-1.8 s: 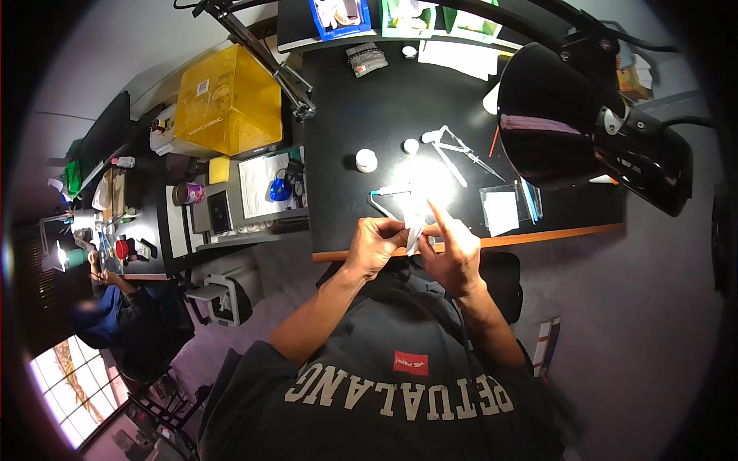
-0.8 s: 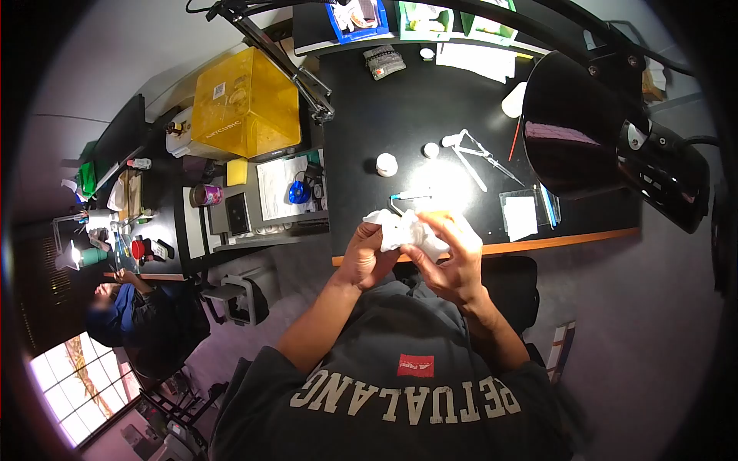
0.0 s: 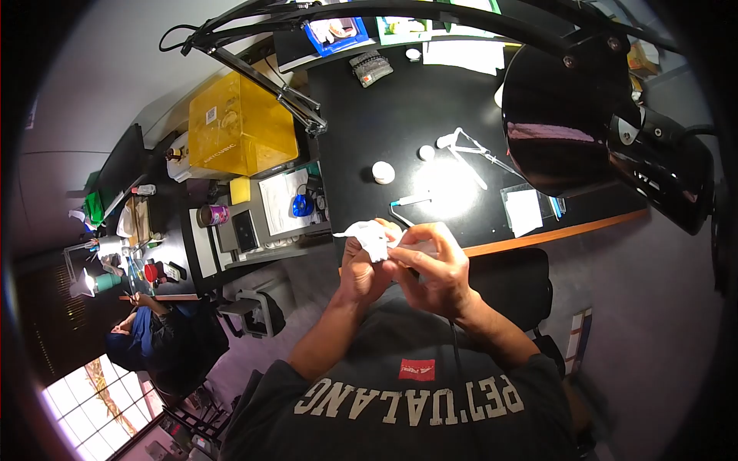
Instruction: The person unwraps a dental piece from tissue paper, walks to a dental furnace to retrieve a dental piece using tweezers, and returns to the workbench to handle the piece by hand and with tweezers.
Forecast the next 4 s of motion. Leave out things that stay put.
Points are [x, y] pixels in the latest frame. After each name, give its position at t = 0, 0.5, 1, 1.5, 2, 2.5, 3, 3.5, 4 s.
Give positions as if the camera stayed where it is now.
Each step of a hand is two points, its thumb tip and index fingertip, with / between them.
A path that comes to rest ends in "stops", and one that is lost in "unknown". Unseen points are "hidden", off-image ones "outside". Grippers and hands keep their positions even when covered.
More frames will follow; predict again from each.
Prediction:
white tissue paper: [371, 237] [393, 229] [388, 227] [390, 230] [391, 229] [403, 252] [401, 261] [398, 256] [404, 252]
tiny dental crown piece: [386, 247] [399, 239] [403, 238] [406, 239] [403, 236] [404, 237] [405, 237] [406, 237] hidden
left hand: [382, 243]/[382, 234] [385, 243]/[406, 236] [391, 239]/[405, 243] [377, 236]/[398, 243] [391, 233]/[400, 237] [400, 244]/[405, 244] [399, 233]/[407, 235] [394, 235]/[403, 239] [396, 235]/[407, 227]
right hand: [400, 267]/[395, 250] [402, 247]/[407, 234] [406, 247]/[409, 232] [412, 246]/[412, 234] [408, 245]/[408, 233] [416, 244]/[410, 234] [410, 245]/[409, 235] [411, 244]/[411, 237] [411, 250]/[414, 230]

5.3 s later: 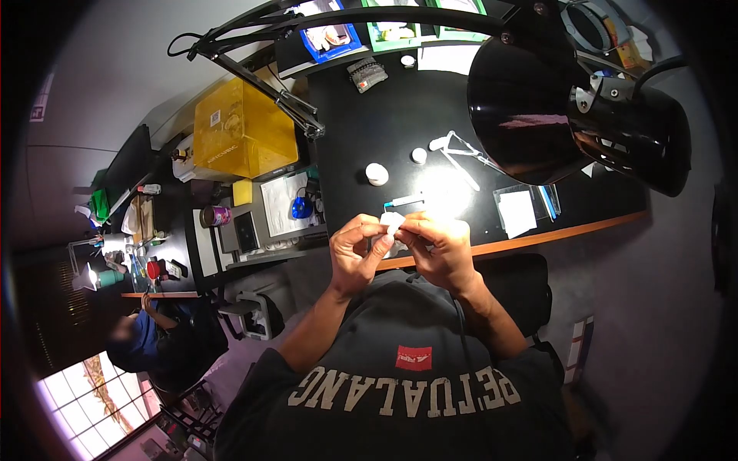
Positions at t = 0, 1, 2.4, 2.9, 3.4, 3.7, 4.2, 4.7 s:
white tissue paper: [392, 226] [388, 257] [196, 374] [195, 384] [192, 384] [194, 388] [225, 441] [218, 449]
left hand: [389, 239]/[391, 233] [363, 229]/[393, 227] [189, 373]/[192, 369] [194, 388]/[195, 387] [191, 389]/[192, 387] [194, 391]/[194, 390] [229, 444]/[222, 443] [219, 452]/[217, 449]
right hand: [401, 235]/[402, 228] [397, 242]/[398, 224] [150, 316]/[150, 314] [146, 275]/[145, 271] [136, 272]/[133, 267] [164, 360]/[171, 359] [225, 440]/[227, 439] [218, 448]/[223, 448]

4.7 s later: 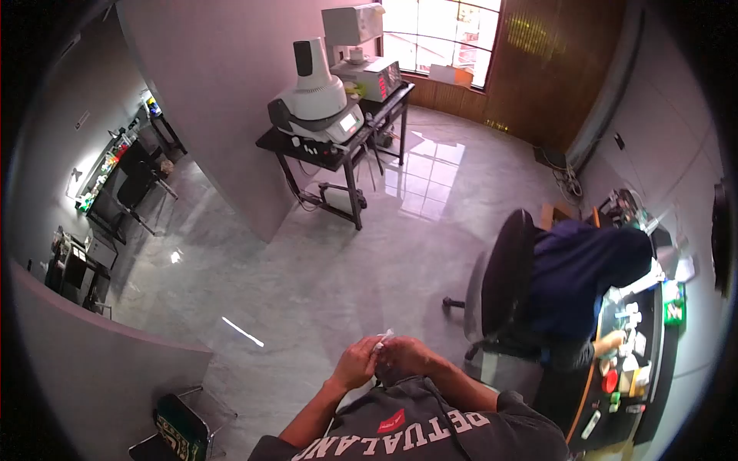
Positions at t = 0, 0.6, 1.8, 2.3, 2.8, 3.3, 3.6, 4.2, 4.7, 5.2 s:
white tissue paper: [382, 341] [350, 207] [341, 338] [388, 413] outside outside outside outside outside outside
left hand: [378, 351]/[382, 339] [346, 200]/[347, 207] [337, 340]/[338, 335] [400, 400]/[404, 398] [417, 444]/[413, 439] outside outside outside outside outside
right hand: [384, 345]/[377, 350] [377, 172]/[375, 175] [289, 245]/[290, 249] [251, 412]/[254, 414] outside outside unknown

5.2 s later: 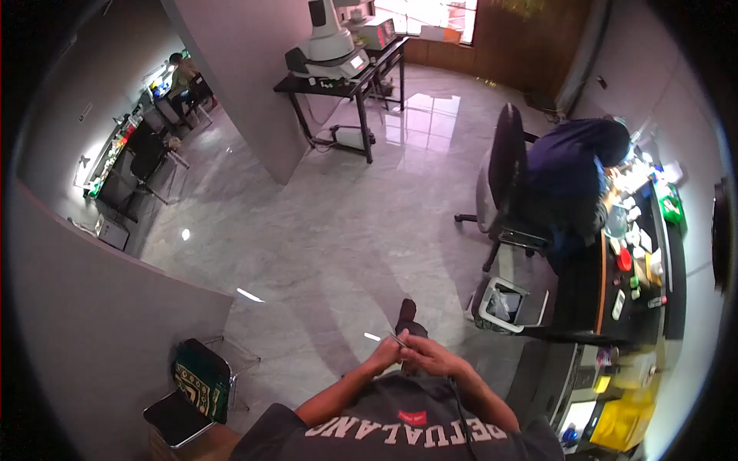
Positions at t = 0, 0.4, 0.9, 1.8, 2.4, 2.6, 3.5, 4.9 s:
white tissue paper: [369, 342] [321, 254] [349, 163] [383, 105] [399, 81] [389, 68] hidden hidden
metal tweezers: [395, 339] [394, 151] [406, 70] [415, 18] [405, 9] [400, 7] [367, 6] [362, 6]
left hand: [406, 330]/[408, 352] [317, 246]/[322, 257] [347, 158]/[345, 167] [399, 111]/[402, 117] [390, 81]/[392, 81] [382, 70]/[381, 69] [383, 60]/[384, 65] [381, 57]/[384, 62]
right hand: [404, 352]/[399, 351] [400, 155]/[398, 151] [407, 71]/[406, 72] [417, 18]/[416, 19] [409, 8]/[409, 9] [404, 5]/[404, 7] [372, 5]/[372, 5] [367, 5]/[367, 5]

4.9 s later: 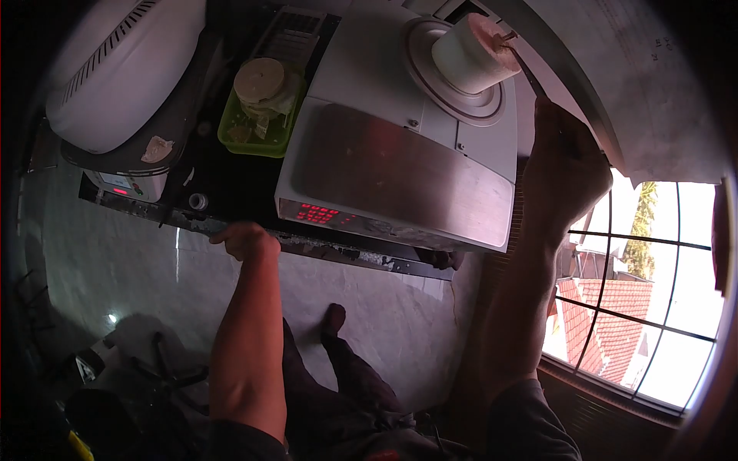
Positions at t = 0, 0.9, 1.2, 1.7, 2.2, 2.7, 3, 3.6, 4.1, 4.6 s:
metal tweezers: [528, 73] [529, 73] [527, 71] [529, 72] [552, 106] [497, 241] [473, 240] [460, 251] [462, 253] [469, 252]
small honeycomb firing tray with dental piece: [500, 43] [500, 43] [500, 43] [501, 41] [530, 61] [508, 178] [508, 178] [460, 198] [435, 198] [435, 198]
left hand: [213, 234]/[245, 234] [220, 231]/[239, 238] [241, 227]/[225, 241] [230, 231]/[232, 243] [216, 234]/[243, 236] [220, 236]/[238, 236] [229, 230]/[229, 250] [258, 249]/[237, 242] [257, 251]/[242, 242] [252, 251]/[236, 243]
right hand: [543, 105]/[547, 106] [543, 104]/[550, 101] [542, 103]/[549, 100] [543, 104]/[550, 103] [565, 142]/[573, 143] [496, 260]/[516, 251] [481, 269]/[502, 259] [465, 277]/[487, 267] [466, 279]/[488, 266] [471, 278]/[491, 267]

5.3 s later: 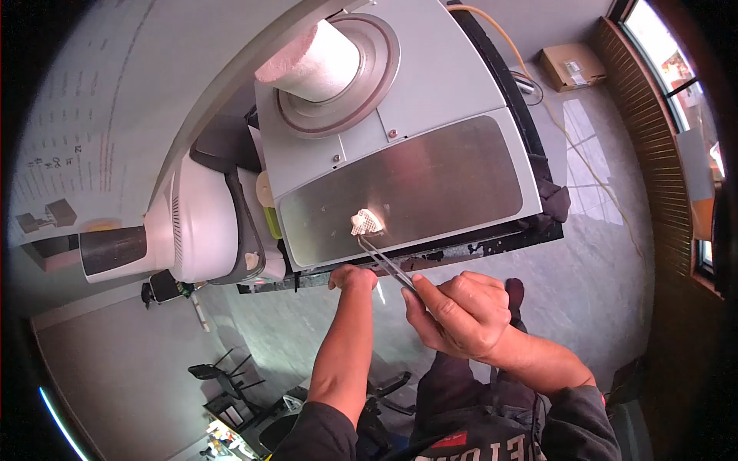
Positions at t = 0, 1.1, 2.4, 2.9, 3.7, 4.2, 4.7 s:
metal tweezers: [390, 265] [412, 261] [479, 272] [454, 285] [397, 271] [412, 267] [383, 268]
right hand: [420, 290]/[419, 276] [439, 288]/[446, 273] [491, 276]/[501, 218] [477, 295]/[476, 276] [421, 293]/[429, 281] [444, 293]/[454, 281] [412, 297]/[421, 285]

